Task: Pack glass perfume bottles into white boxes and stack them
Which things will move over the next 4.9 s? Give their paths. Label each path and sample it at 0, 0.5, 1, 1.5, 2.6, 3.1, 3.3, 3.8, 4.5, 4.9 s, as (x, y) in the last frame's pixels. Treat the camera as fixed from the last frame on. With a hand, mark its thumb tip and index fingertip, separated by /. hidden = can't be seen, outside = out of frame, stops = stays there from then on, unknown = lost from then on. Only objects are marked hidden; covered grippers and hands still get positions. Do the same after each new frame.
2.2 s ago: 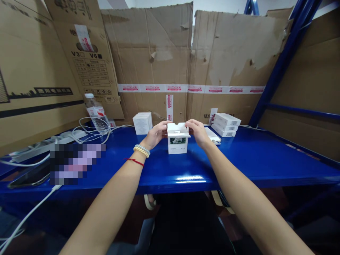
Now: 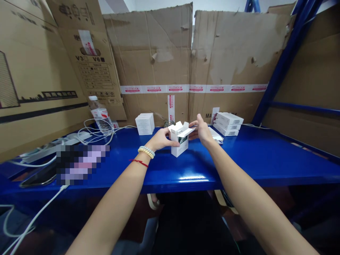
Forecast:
left hand: (181, 146)/(178, 135) (178, 146)/(173, 129) (180, 143)/(176, 130) (172, 125)/(172, 126) (172, 126)/(169, 125) (174, 130)/(171, 124) (174, 130)/(172, 127) (175, 130)/(175, 129) (177, 135)/(175, 133) (177, 135)/(175, 133)
right hand: (195, 112)/(189, 126) (191, 116)/(190, 119) (182, 128)/(185, 120) (187, 121)/(191, 127) (187, 129)/(190, 124) (185, 130)/(187, 122) (185, 130)/(186, 127) (186, 131)/(184, 128) (187, 133)/(185, 132) (186, 133)/(185, 132)

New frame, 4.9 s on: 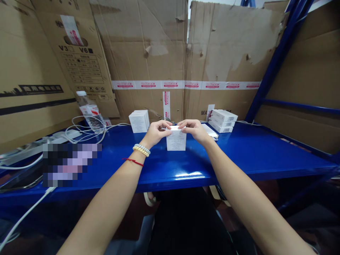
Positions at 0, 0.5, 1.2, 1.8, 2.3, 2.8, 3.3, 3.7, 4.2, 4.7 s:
white perfume box: (176, 139) (176, 139) (177, 139) (171, 138) (148, 133) (141, 130) (141, 129) (141, 126) stops
left hand: (173, 132)/(170, 130) (174, 136)/(173, 125) (176, 138)/(174, 125) (172, 138)/(172, 124) (148, 132)/(148, 122) (137, 129)/(138, 120) (135, 129)/(138, 121) (144, 137)/(138, 120) (141, 134)/(138, 118) (140, 132)/(132, 118)
right hand: (181, 130)/(180, 129) (182, 131)/(180, 130) (182, 131)/(180, 130) (184, 129)/(181, 127) (182, 132)/(178, 129) (179, 136)/(176, 135) (179, 137)/(175, 137) (178, 139)/(175, 138) stops

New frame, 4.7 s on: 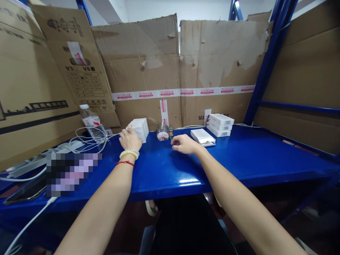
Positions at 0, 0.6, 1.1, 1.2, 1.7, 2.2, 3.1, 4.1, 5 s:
white perfume box: (221, 119) (221, 119) (221, 119) (221, 119) (218, 120) (217, 113) (144, 126) (152, 134) (135, 138)
left hand: (138, 140)/(130, 127) (143, 142)/(139, 140) (151, 141)/(148, 139) (155, 142)/(154, 140) (159, 148)/(158, 146) (159, 147)/(158, 146) (146, 129)/(143, 127) (149, 137)/(149, 134) (156, 135)/(157, 126)
right hand: (174, 147)/(171, 147) (174, 148)/(171, 148) (174, 148)/(171, 148) (174, 145)/(170, 145) (215, 121)/(225, 114) (215, 116)/(225, 113) (171, 142)/(172, 130) (165, 146)/(168, 138) (173, 143)/(176, 137)

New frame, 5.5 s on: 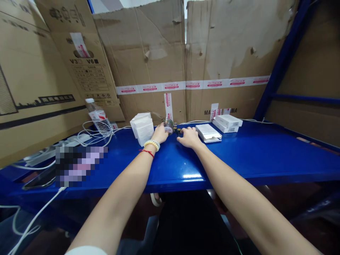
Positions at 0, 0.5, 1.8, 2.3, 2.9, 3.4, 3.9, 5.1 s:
white perfume box: (143, 130) (143, 130) (143, 130) (146, 130) (148, 130) (151, 125) (145, 135) (138, 131)
round pink glass perfume bottle: (168, 130) (170, 133) (176, 138) stops
left hand: (167, 130)/(167, 125) (167, 135)/(166, 129) (166, 130)/(170, 125) (144, 117)/(135, 115) (144, 122)/(132, 116) (139, 113)/(142, 115) (141, 115)/(146, 118) (171, 140)/(172, 131)

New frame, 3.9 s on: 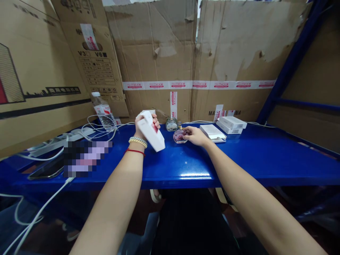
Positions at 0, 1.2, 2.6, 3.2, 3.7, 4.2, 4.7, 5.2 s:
white perfume box: (151, 132) (144, 128) stops
gold spray pump with tube: (180, 127) (179, 127) (187, 135) (184, 132) (182, 128) stops
left hand: (148, 111)/(153, 115) (176, 139)/(177, 130) (172, 139)/(171, 135) (173, 139)/(173, 132) (182, 140)/(181, 135) (180, 129)/(181, 121) (181, 127)/(182, 127) (181, 128)/(182, 128)
right hand: (183, 137)/(182, 133) (188, 136)/(182, 129) (194, 136)/(186, 130) (186, 137)/(184, 136) (185, 128)/(180, 126) (183, 128)/(180, 127) (182, 131)/(181, 126) (183, 132)/(181, 128)

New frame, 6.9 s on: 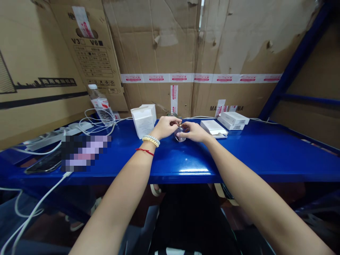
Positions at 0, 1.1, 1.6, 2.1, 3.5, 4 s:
gold spray pump with tube: (178, 126) (178, 125) (177, 126) (178, 126) (179, 126) (195, 127)
right hand: (177, 135)/(178, 129) (181, 133)/(179, 128) (182, 133)/(180, 129) (181, 134)/(180, 130) (184, 133)/(181, 127) (196, 119)/(197, 128)

